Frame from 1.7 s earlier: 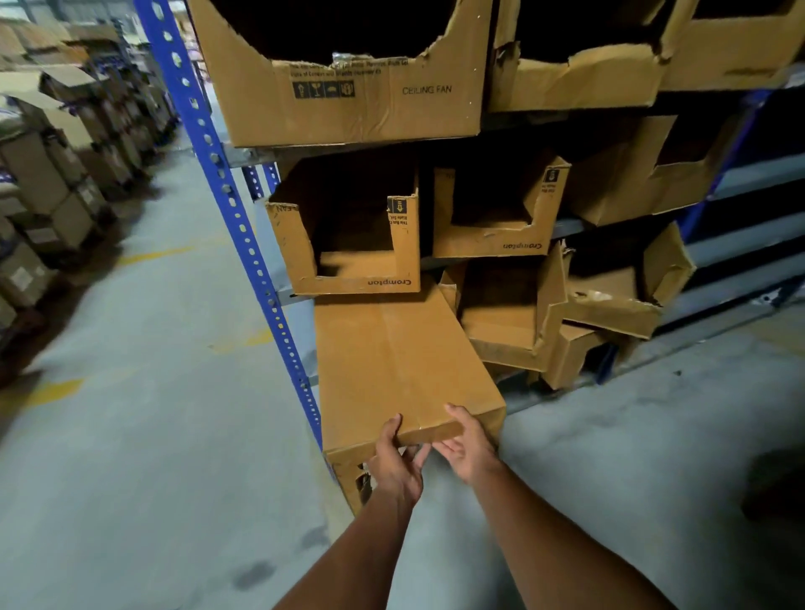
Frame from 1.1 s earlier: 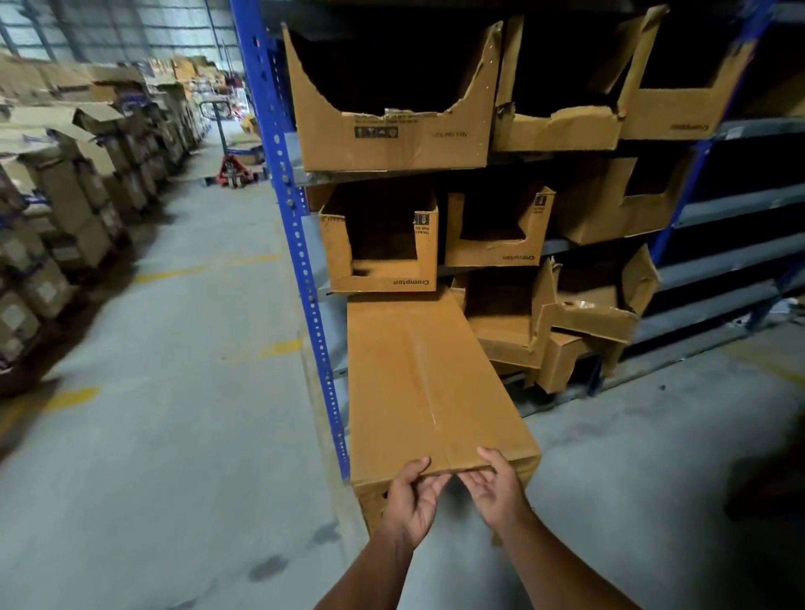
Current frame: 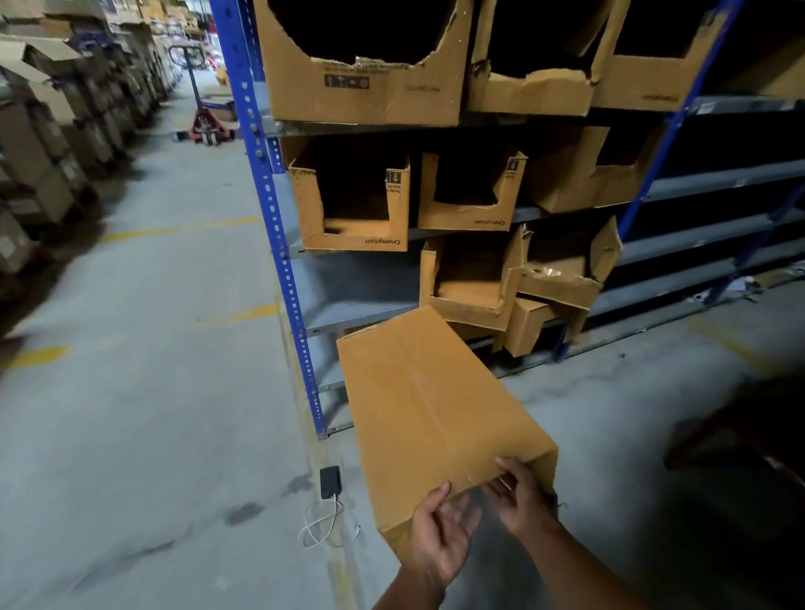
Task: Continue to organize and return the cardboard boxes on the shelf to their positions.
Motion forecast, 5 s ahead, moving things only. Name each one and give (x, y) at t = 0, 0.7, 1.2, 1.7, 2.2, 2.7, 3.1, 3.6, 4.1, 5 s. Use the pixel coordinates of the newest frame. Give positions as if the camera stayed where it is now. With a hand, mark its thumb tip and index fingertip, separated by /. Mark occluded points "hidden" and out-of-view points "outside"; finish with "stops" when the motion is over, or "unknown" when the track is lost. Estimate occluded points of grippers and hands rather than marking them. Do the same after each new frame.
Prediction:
large torn cardboard box: (434, 421) (472, 517) (478, 503) (477, 492) (432, 439) (393, 354) (388, 328) (401, 337) (413, 318) (413, 349)
left hand: (458, 487)/(463, 483) (512, 545)/(539, 521) (480, 504)/(506, 490) (464, 489)/(485, 445) (418, 474)/(422, 431) (394, 429)/(389, 392) (391, 396)/(388, 367) (405, 419)/(406, 391) (415, 412)/(414, 382) (407, 469)/(412, 441)
right hand: (491, 465)/(495, 462) (479, 458)/(503, 423) (470, 441)/(477, 428) (507, 517)/(495, 455) (472, 486)/(463, 430) (446, 414)/(438, 372) (440, 392)/(429, 361) (458, 423)/(441, 391) (478, 397)/(467, 373) (467, 433)/(464, 432)

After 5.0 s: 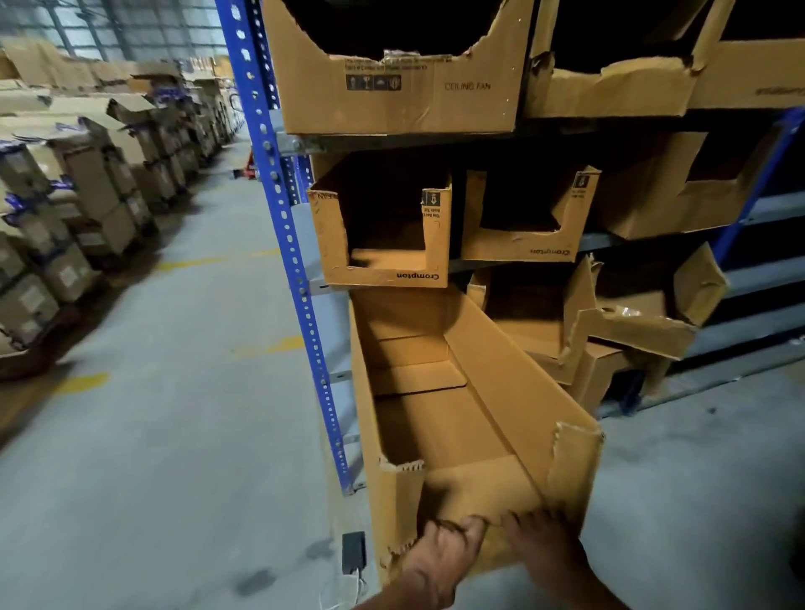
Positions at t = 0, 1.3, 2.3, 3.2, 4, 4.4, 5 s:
large torn cardboard box: (453, 421) (399, 371) (358, 335) hidden hidden hidden hidden
wide stapled cardboard box with cutout: (614, 377) (614, 377) (614, 377) (614, 377) (605, 379) (620, 393) (639, 419)
left hand: (442, 599)/(451, 552) (379, 453)/(405, 422) (412, 447)/(427, 405) (561, 422)/(582, 409) (580, 399)/(614, 395) (597, 419)/(647, 427) (676, 465)/(680, 457)
right hand: (527, 542)/(523, 539) (447, 450)/(435, 431) (490, 445)/(471, 407) (581, 426)/(594, 406) (597, 426)/(617, 417) (585, 420)/(630, 416) (638, 474)/(653, 468)

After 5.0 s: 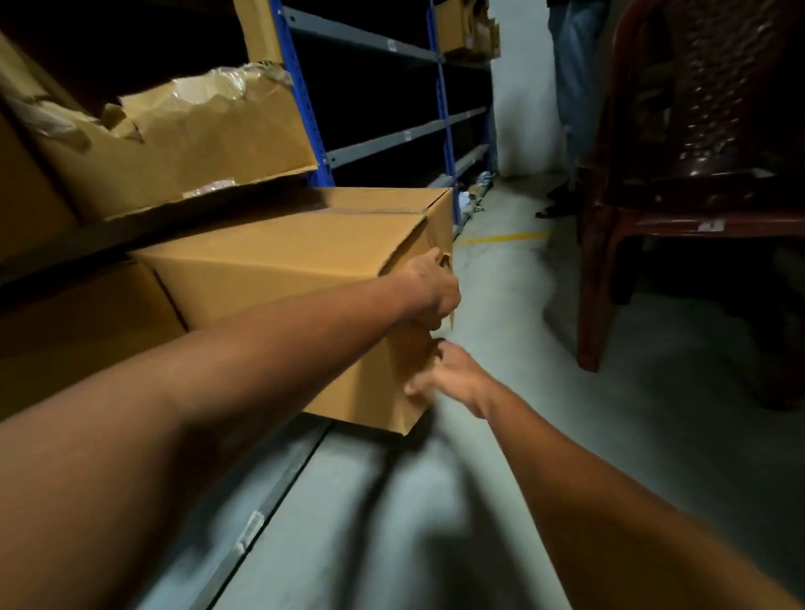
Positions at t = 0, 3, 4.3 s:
wide stapled cardboard box with cutout: (340, 296) (665, 312) (491, 356)
left hand: (435, 321)/(431, 309) (670, 263)/(690, 210) (464, 446)/(438, 356)
right hand: (406, 386)/(418, 359) (678, 211)/(650, 263) (533, 438)/(516, 365)

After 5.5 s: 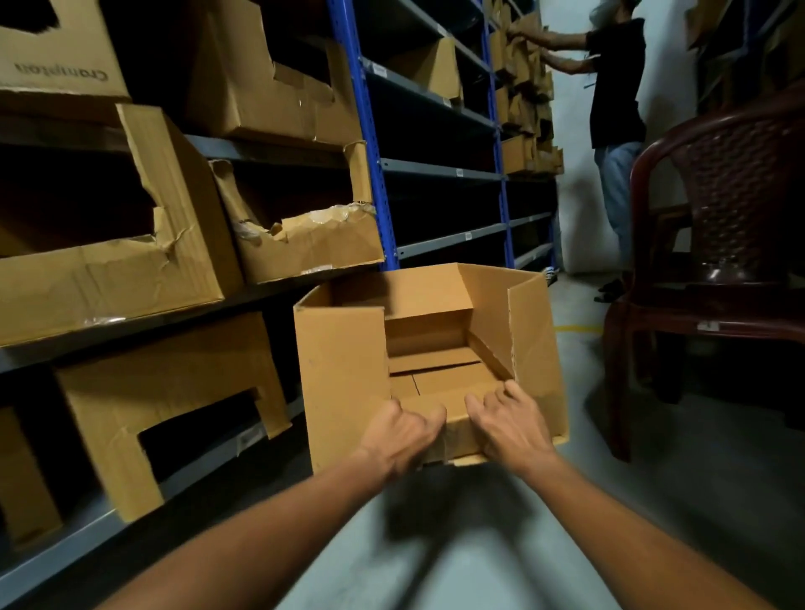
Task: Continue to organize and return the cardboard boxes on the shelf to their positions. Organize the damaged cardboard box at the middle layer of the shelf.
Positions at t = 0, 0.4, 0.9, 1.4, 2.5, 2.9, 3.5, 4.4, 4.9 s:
wide stapled cardboard box with cutout: (428, 365) (384, 364) (352, 362) (318, 358) (300, 339) (325, 340) stops
plain cardboard box with cutout: (174, 402) (174, 402) (174, 402) (174, 402) (174, 402) (174, 402) (103, 401) outside outside
left hand: (426, 439)/(439, 401) (403, 448)/(415, 395) (399, 435)/(401, 397) (338, 413)/(345, 383) (329, 407)/(329, 356) (148, 424)/(123, 363) (103, 463)/(92, 353) (20, 551)/(32, 405) (7, 592)/(11, 415)
right hand: (482, 422)/(471, 392) (458, 411)/(444, 387) (439, 412)/(434, 379) (375, 399)/(373, 381) (340, 376)/(316, 331) (166, 416)/(130, 352) (165, 437)/(113, 355) (120, 536)/(49, 407) (120, 555)/(151, 452)

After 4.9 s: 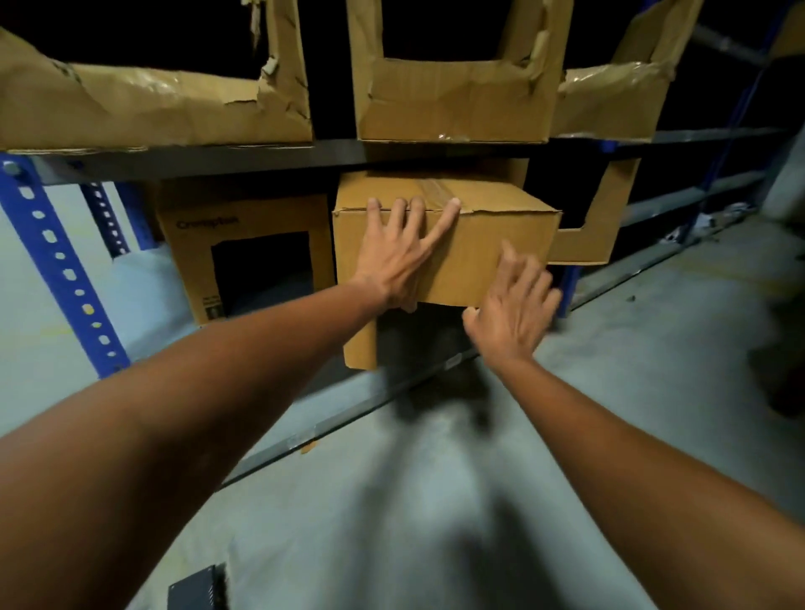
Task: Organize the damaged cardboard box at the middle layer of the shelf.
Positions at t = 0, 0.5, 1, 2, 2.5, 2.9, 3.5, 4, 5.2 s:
plain cardboard box with cutout: (443, 258) (527, 299) (663, 312) outside (776, 387) (734, 388) (718, 369) (718, 323) (430, 312)
left hand: (415, 309)/(450, 194) (541, 353)/(591, 265) (736, 314)/outside (733, 348)/outside (684, 408)/(661, 318) (735, 456)/(687, 382) (735, 444)/(664, 360) (732, 400)/(674, 320) (450, 382)/(417, 342)
right hand: (471, 314)/(513, 252) (532, 317)/(503, 318) (725, 296)/(692, 287) (749, 368)/(765, 287) (700, 402)/(696, 325) (747, 447)/(762, 391) (736, 414)/(744, 365) (729, 379)/(760, 339) (464, 376)/(468, 351)

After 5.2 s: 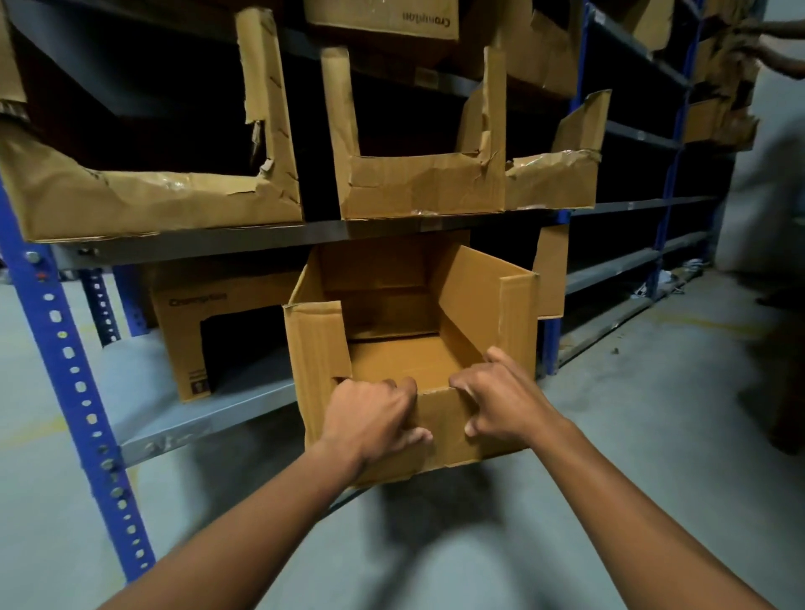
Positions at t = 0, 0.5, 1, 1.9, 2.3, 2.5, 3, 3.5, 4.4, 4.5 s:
plain cardboard box with cutout: (413, 358) (412, 321) (397, 308) (382, 304) (390, 299) stops
small Crompton cardboard box: (226, 325) (226, 325) (226, 325) (226, 325) (226, 325) (226, 325) (225, 319) (208, 338) (276, 391) (290, 400)
left hand: (439, 427)/(404, 391) (452, 381)/(433, 363) (412, 350)/(399, 339) (383, 337)/(382, 297) (270, 353)/(274, 296) (239, 326)/(258, 278) (211, 312)/(216, 295) (208, 369)/(202, 308) (304, 402)/(313, 342) (329, 415)/(333, 354)
right hand: (453, 422)/(454, 398) (470, 381)/(468, 365) (430, 357)/(429, 347) (402, 341)/(401, 292) (376, 362)/(348, 300) (332, 358)/(304, 296) (254, 359)/(237, 293) (237, 339)/(234, 291) (369, 390)/(376, 400) (390, 374)/(349, 392)

